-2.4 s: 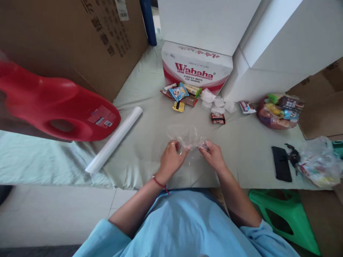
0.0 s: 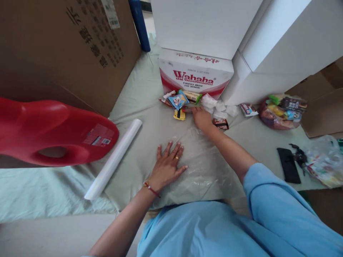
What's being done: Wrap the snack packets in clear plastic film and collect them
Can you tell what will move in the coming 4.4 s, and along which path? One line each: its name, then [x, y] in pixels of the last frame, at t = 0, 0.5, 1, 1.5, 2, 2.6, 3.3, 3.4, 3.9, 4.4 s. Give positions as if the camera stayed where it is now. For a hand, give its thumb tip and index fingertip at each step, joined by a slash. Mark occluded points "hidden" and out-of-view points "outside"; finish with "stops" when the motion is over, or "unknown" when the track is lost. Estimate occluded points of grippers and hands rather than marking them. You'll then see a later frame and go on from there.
red-edged brown snack packet: [190, 109] [195, 154] [198, 157] [198, 157] [198, 157] [198, 157] [198, 157] [198, 157] [202, 154] [199, 165]
dark brown and white snack packet: [169, 96] [169, 96] [169, 96] [169, 96] [179, 98] [193, 158] [213, 152] [203, 158] [208, 154] [206, 140]
right hand: [195, 113]/[191, 109] [207, 157]/[199, 151] [189, 121]/[183, 117] [191, 110]/[193, 111] [184, 102]/[182, 102] [201, 167]/[195, 158] [205, 157]/[203, 139] [203, 161]/[195, 146] [210, 159]/[200, 148] [202, 149]/[197, 132]

